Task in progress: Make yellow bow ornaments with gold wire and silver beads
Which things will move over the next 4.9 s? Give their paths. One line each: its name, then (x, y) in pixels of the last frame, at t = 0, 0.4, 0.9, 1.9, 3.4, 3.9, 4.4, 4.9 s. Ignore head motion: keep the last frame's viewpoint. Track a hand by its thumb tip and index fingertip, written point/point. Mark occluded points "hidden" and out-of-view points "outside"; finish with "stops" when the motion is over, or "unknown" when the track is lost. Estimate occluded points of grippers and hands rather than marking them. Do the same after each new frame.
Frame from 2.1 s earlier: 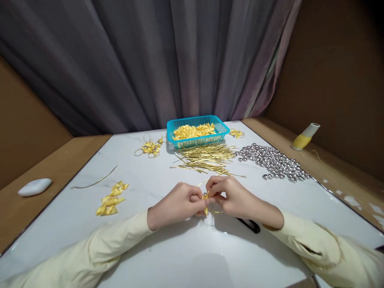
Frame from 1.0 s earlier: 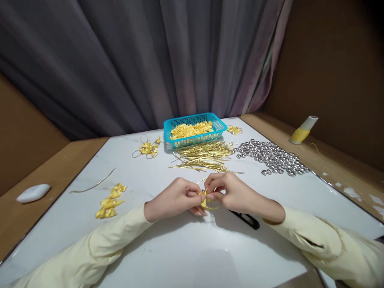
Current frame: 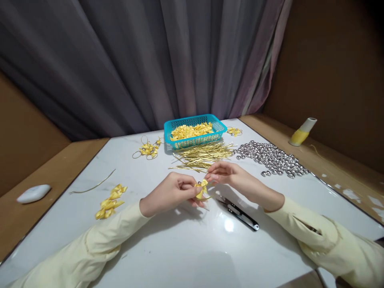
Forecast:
yellow bow with gold loop and silver bead: (201, 190) (196, 180) (201, 189) (198, 191) (203, 205) (197, 185) (197, 181) (201, 192)
left hand: (207, 192)/(202, 200) (197, 182)/(193, 193) (198, 193)/(195, 204) (197, 196)/(190, 207) (206, 207)/(202, 218) (194, 184)/(199, 194) (194, 181)/(198, 189) (200, 193)/(203, 202)
right hand: (210, 177)/(210, 174) (211, 174)/(210, 183) (204, 197)/(200, 203) (207, 187)/(212, 193) (214, 170)/(211, 171) (217, 181)/(220, 183) (223, 171)/(220, 174) (223, 167)/(222, 171)

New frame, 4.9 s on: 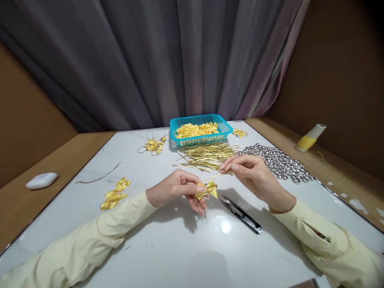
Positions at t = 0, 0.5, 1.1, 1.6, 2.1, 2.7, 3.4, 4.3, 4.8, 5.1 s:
yellow bow with gold loop and silver bead: (208, 190) (209, 191) (210, 192) (209, 193) (211, 200) (211, 202) (211, 203) (211, 204) stops
left hand: (206, 190)/(209, 200) (207, 191)/(207, 201) (208, 193)/(209, 202) (209, 193)/(208, 203) (211, 203)/(208, 214) (211, 204)/(210, 215) (213, 205)/(211, 215) (214, 206)/(211, 216) (214, 207)/(209, 217) (213, 208)/(207, 218)
right hand: (232, 167)/(232, 171) (227, 173)/(225, 177) (222, 175)/(219, 178) (226, 172)/(224, 176) (221, 178)/(221, 168) (218, 185)/(219, 187) (220, 180)/(218, 178) (222, 193)/(226, 186) (224, 208)/(222, 206) (228, 203)/(221, 212)

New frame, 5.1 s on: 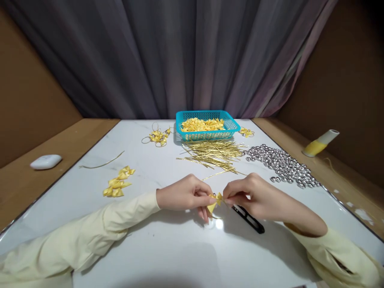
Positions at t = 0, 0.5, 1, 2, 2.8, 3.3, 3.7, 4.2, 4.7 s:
yellow bow with gold loop and silver bead: (215, 201) (217, 198) (217, 193) (211, 175) (212, 174) stops
left hand: (219, 203)/(211, 213) (220, 200)/(216, 209) (219, 192)/(217, 202) (209, 173)/(213, 181) (210, 174)/(213, 182) (212, 172)/(215, 179) (211, 170)/(215, 178) (211, 173)/(215, 179) (211, 174)/(215, 180)
right hand: (233, 200)/(226, 208) (224, 189)/(226, 190) (228, 191)/(228, 195) (232, 213)/(214, 213) (231, 184)/(227, 183) (232, 176)/(224, 175) (231, 176)/(225, 180) stops

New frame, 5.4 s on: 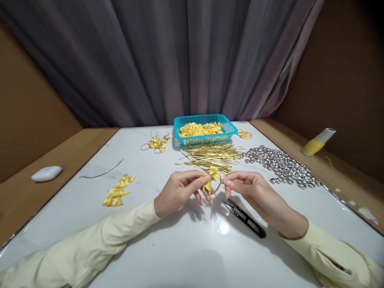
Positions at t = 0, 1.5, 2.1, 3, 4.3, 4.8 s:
yellow bow with gold loop and silver bead: (212, 178) (212, 185) (213, 185) (214, 188) stops
left hand: (209, 180)/(216, 183) (211, 186)/(215, 195) (210, 185)/(215, 194) (209, 188)/(215, 199) (213, 186)/(216, 199) (212, 187)/(216, 200)
right hand: (226, 182)/(224, 186) (225, 187)/(225, 191) (225, 187)/(225, 194) (227, 189)/(232, 201) (227, 188)/(232, 200) (232, 188)/(234, 201)

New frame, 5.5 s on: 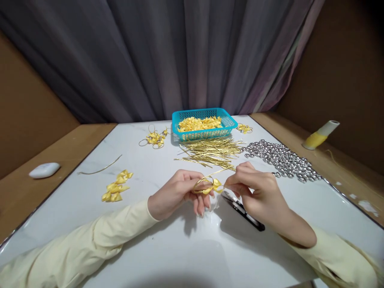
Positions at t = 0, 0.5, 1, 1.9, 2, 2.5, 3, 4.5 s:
yellow bow with gold loop and silver bead: (212, 186) (214, 183) (213, 183) (212, 186) (212, 186) (212, 189) (214, 193) (209, 181)
left hand: (213, 183)/(214, 196) (215, 180)/(215, 194) (215, 183)/(212, 197) (218, 190)/(211, 200) (218, 190)/(211, 200) (214, 190)/(213, 201) (214, 191)/(214, 203) (211, 183)/(209, 194)
right hand: (241, 187)/(230, 194) (232, 184)/(227, 195) (236, 186)/(226, 195) (232, 186)/(225, 196) (231, 186)/(226, 197) (224, 189)/(223, 199) (228, 190)/(226, 203) (226, 181)/(225, 170)

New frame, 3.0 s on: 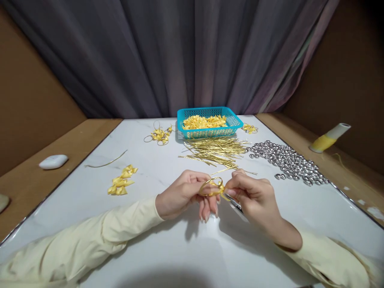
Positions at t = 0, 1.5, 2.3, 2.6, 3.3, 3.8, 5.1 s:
yellow bow with gold loop and silver bead: (219, 190) (216, 178) (219, 188) (217, 185) (218, 199) stops
left hand: (220, 188)/(219, 200) (218, 179)/(215, 191) (214, 194)/(219, 196) (213, 193)/(213, 198) (214, 202)/(207, 213) (212, 204)/(204, 213) (219, 195)/(216, 211)
right hand: (233, 188)/(231, 201) (232, 179)/(231, 168) (244, 170)/(238, 169) (231, 198)/(225, 195) (244, 179)/(250, 191) (235, 167)/(234, 179) (223, 201)/(226, 204)

